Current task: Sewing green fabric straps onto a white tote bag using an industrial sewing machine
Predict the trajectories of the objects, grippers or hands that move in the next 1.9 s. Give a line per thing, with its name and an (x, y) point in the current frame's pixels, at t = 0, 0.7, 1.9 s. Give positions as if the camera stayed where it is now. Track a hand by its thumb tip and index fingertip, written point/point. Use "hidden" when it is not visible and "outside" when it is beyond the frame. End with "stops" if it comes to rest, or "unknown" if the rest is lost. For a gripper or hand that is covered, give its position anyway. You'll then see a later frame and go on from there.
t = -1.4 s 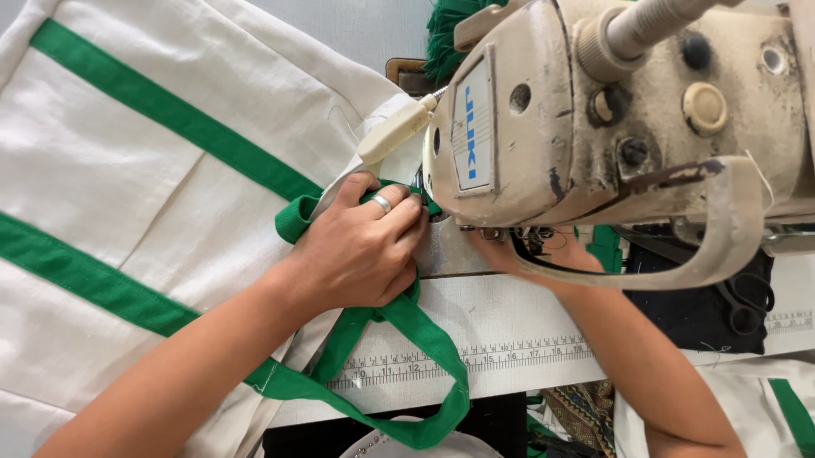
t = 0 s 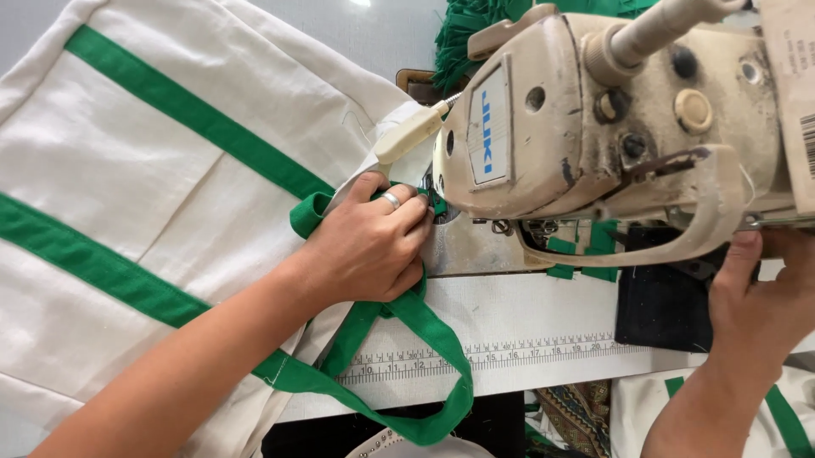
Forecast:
right hand: (753, 223)/(760, 231) (732, 246)/(720, 233) (469, 238)/(444, 205)

